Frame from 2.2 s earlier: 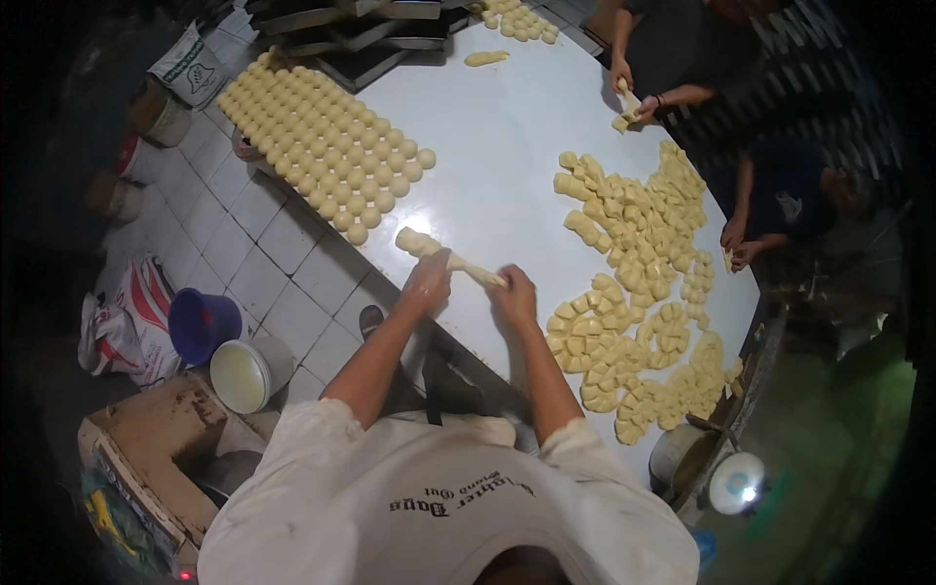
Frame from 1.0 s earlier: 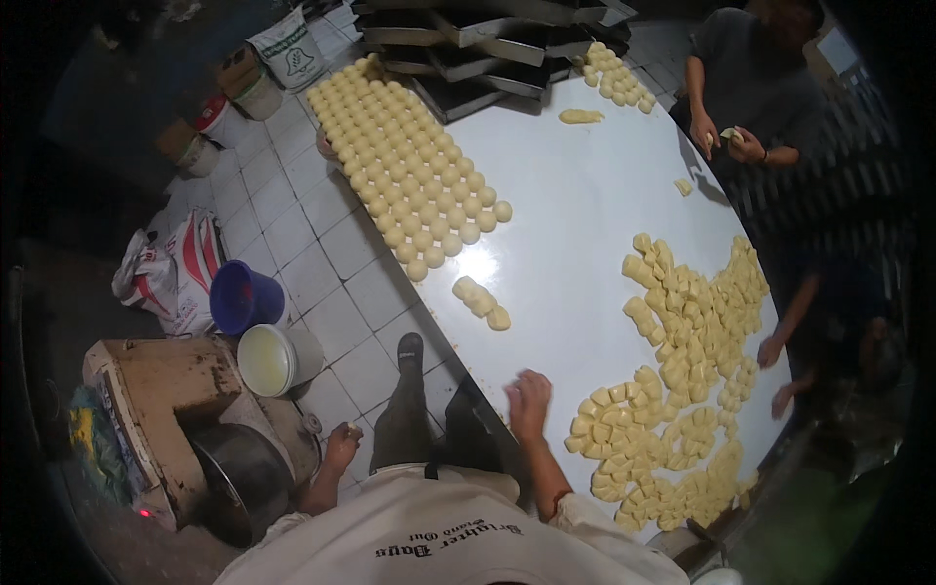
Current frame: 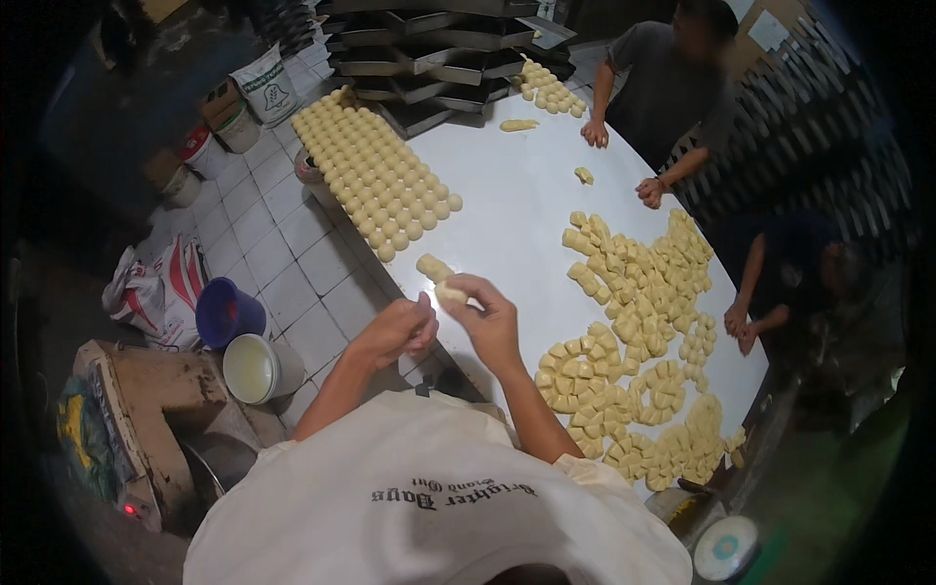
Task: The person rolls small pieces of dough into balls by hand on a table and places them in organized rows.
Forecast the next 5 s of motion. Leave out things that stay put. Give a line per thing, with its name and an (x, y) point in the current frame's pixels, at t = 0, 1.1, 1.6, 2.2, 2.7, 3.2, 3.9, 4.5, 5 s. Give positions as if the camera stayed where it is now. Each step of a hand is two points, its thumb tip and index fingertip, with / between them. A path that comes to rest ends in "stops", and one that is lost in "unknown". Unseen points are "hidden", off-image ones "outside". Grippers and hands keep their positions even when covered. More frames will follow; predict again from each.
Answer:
small dough ball: (450, 294) hidden hidden hidden (453, 309) (392, 268) stops
lumpy dough piece: (433, 269) (433, 269) (433, 269) (433, 269) (433, 269) (433, 269) (447, 281) (338, 423) (343, 463)
left hand: (427, 301)/(429, 332) (357, 356)/(358, 375) (336, 462)/(337, 478) (333, 428)/(331, 445) (323, 403)/(322, 420) (283, 380)/(281, 398) (441, 291)/(450, 268) (346, 432)/(329, 411) (350, 463)/(332, 453)
right hand: (451, 303)/(455, 282) (482, 328)/(494, 324) (467, 325)/(473, 326) (506, 303)/(512, 304) (451, 318)/(461, 305) (400, 281)/(402, 271) (458, 290)/(472, 270) (450, 300)/(460, 301) (475, 325)/(484, 327)

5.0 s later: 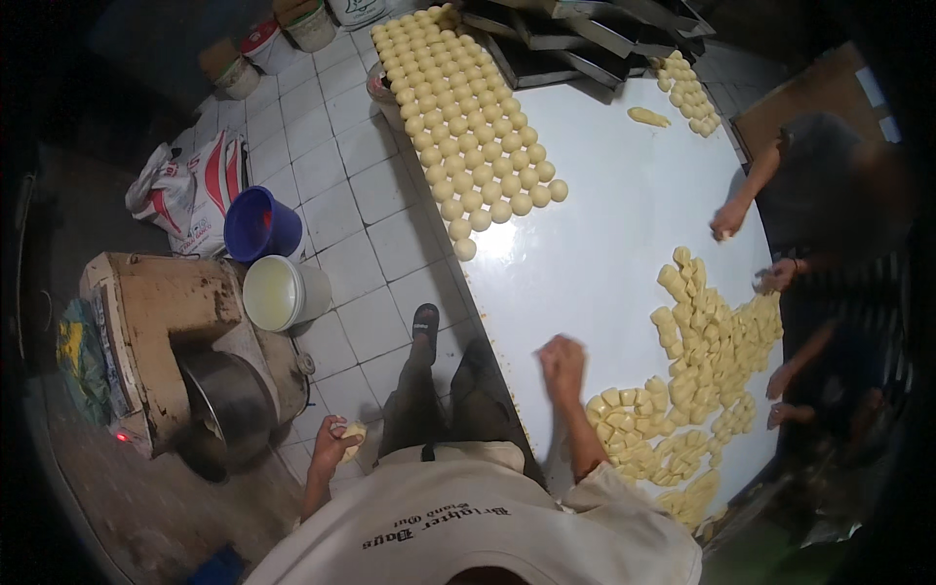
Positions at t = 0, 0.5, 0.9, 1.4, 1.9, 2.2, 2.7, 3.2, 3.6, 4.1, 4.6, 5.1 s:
lumpy dough piece: (351, 439) (355, 424) (359, 406) (327, 387) (434, 339) (407, 369) (382, 397) (350, 430) (355, 428) (350, 410) (321, 399) (415, 343)
small dough ball: hidden hidden (552, 337) (486, 242) stops
small dough ball: hidden hidden hidden hidden hidden hidden (512, 352) (532, 349) (547, 346) (563, 343) (508, 235) (508, 233)
left hand: (359, 441)/(341, 422) (365, 422)/(348, 398) (367, 407)/(354, 382) (339, 383)/(326, 361) (436, 356)/(429, 307) (416, 383)/(406, 349) (392, 403)/(376, 372) (357, 428)/(341, 410) (364, 430)/(349, 415) (358, 409)/(345, 394) (331, 394)/(319, 380) (417, 361)/(411, 321)
right hand: (538, 339)/(547, 345) (558, 299)/(565, 302) (545, 342)/(553, 328) (491, 253)/(491, 240) (441, 346)/(439, 322) (529, 359)/(531, 348) (504, 356)/(500, 347) (504, 322)/(513, 322) (533, 321)/(540, 323) (553, 346)/(561, 337) (515, 247)/(520, 233) (462, 308)/(470, 281)

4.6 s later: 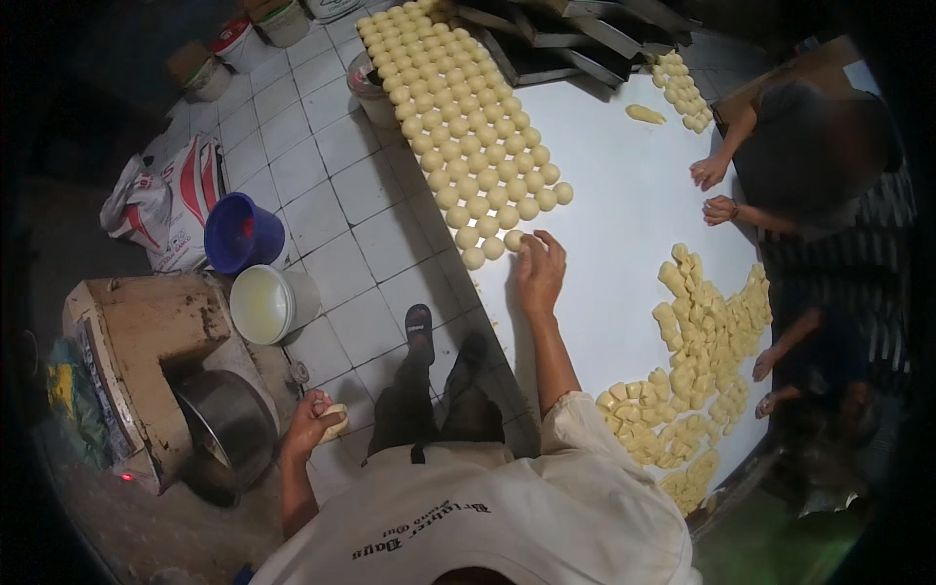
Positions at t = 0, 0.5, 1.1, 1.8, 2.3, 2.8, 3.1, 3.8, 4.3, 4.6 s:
lumpy dough piece: (333, 421) (433, 360) (402, 407) (392, 438) (378, 424) (357, 366) (328, 350) (341, 377) (361, 408) (363, 410)
small dough ball: hidden hidden (569, 359) hidden hidden (579, 322) (548, 256) hidden hidden hidden
left hand: (343, 416)/(329, 401) (437, 379)/(427, 338) (401, 414)/(389, 395) (395, 443)/(382, 428) (380, 425)/(369, 409) (357, 371)/(350, 352) (331, 354)/(323, 336) (343, 381)/(334, 366) (366, 410)/(354, 397) (367, 412)/(357, 399)
right hand: (521, 251)/(526, 237) (478, 321)/(481, 292) (565, 353)/(571, 348) (548, 330)/(554, 331) (584, 296)/(589, 298) (572, 325)/(582, 315) (549, 269)/(566, 258) (539, 289)/(548, 290) (536, 313)/(543, 316) (563, 285)/(569, 286)

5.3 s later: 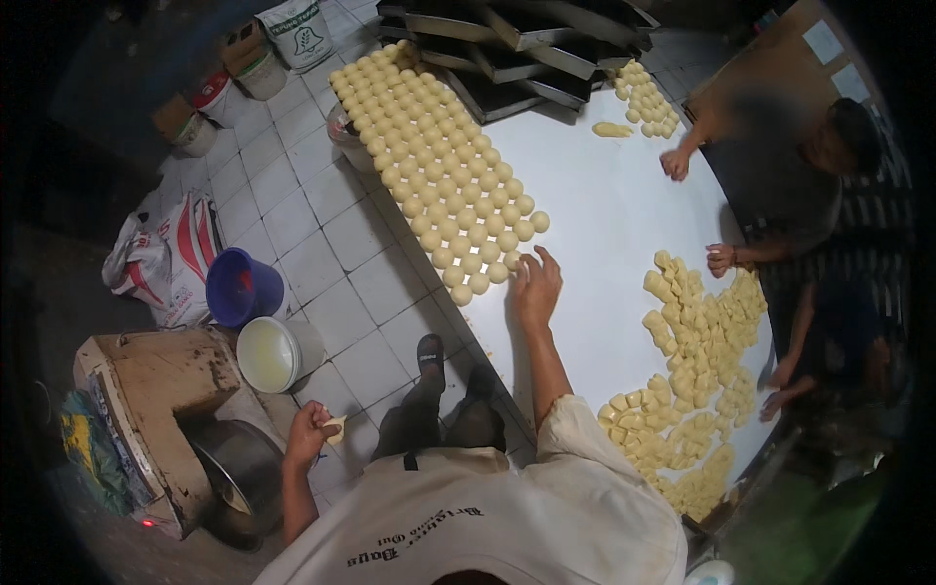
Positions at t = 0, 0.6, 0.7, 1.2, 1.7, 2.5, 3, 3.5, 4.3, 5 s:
lumpy dough piece: (335, 429) (421, 378) (465, 367) hidden hidden (537, 371) hidden hidden hidden (577, 249)
left hand: (340, 430)/(327, 418) (423, 374)/(412, 359) (457, 360)/(452, 352) (390, 423)/(384, 419) (363, 479)/(369, 483) (499, 412)/(501, 410) (429, 443)/(428, 442) (384, 521)/(388, 522) (345, 427)/(346, 433) (325, 363)/(329, 371)
right hand: (520, 265)/(527, 254) (507, 298)/(515, 271) (483, 355)/(489, 321) (525, 330)/(535, 329) (530, 349)/(537, 348) (534, 383)/(540, 363) (559, 349)/(566, 345) (528, 337)/(536, 337) (529, 347)/(535, 346) (572, 241)/(578, 245)

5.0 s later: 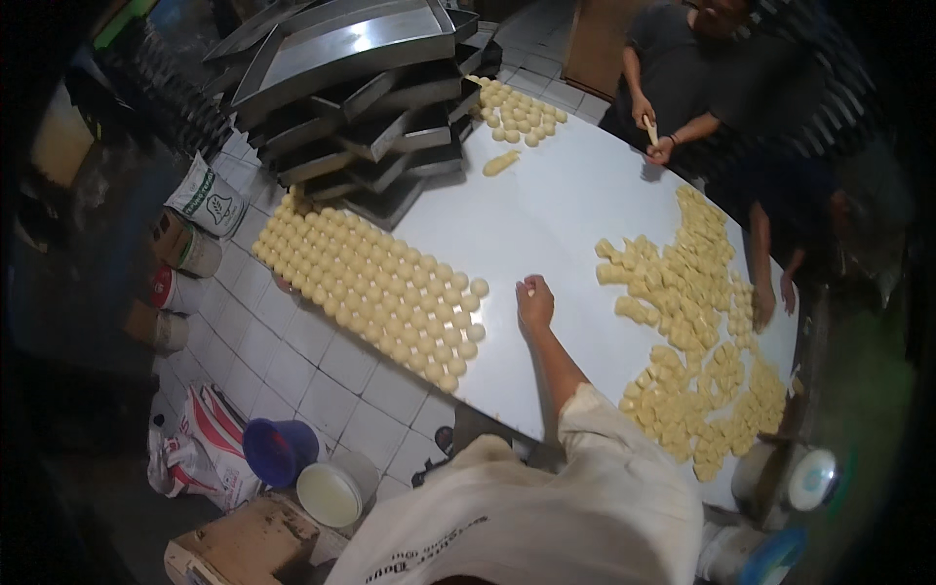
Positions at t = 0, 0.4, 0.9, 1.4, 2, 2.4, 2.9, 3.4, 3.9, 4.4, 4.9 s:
lumpy dough piece: (529, 287) hidden hidden hidden hidden hidden hidden (547, 352) (480, 316) stops
segmented dough strip: (635, 310) (635, 310) (635, 310) (635, 310) (635, 310) (635, 310) (635, 310) (635, 310) (635, 310) (642, 314) (613, 311)
left hand: (375, 483)/(381, 487) (367, 466)/(374, 472) (368, 469)/(374, 476) (396, 489)/(401, 496) (385, 525)/(389, 533) (381, 534)/(384, 542) (428, 420)/(428, 425) (477, 356)/(484, 335) (446, 379)/(451, 364) (406, 411)/(415, 398) (414, 421)/(423, 413)
right hand: (520, 283)/(528, 282) (477, 183)/(490, 176) (502, 204)/(504, 204) (538, 366)/(546, 358) (524, 374)/(529, 372) (531, 366)/(536, 367) (567, 344)/(571, 343) (543, 365)/(547, 349) (488, 323)/(485, 318) (613, 323)/(615, 301) (612, 324)/(613, 310)

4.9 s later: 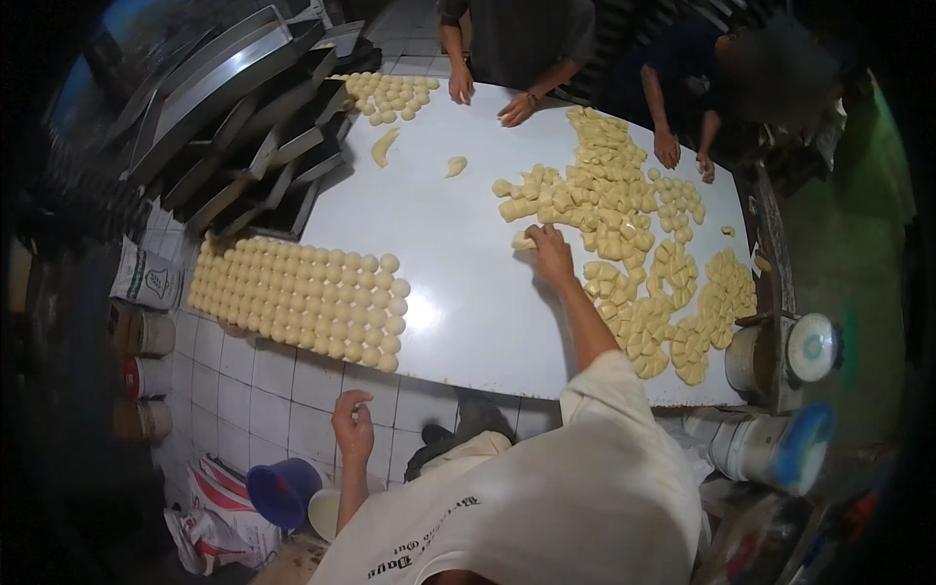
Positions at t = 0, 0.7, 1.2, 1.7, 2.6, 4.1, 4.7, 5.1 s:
segmented dough strip: (526, 241) (350, 439) (322, 491) (355, 472) (360, 469) (361, 498) (414, 542) (407, 521)
small dough ball: hidden (392, 399) hidden hidden (495, 332) hidden hidden hidden
small dough ball: hidden hidden hidden hidden hidden (514, 314) (496, 361) (506, 357)
left hand: (364, 407)/(369, 397) (362, 437)/(353, 415) (325, 490)/(319, 485) (358, 473)/(351, 467) (363, 471)/(356, 466) (370, 491)/(364, 488) (422, 535)/(416, 532) (411, 516)/(407, 514)
right hand: (530, 255)/(526, 240) (387, 410)/(381, 391) (462, 319)/(471, 317) (468, 344)/(472, 340) (489, 340)/(491, 326) (487, 330)/(496, 321) (476, 359)/(483, 355) (488, 357)/(490, 351)

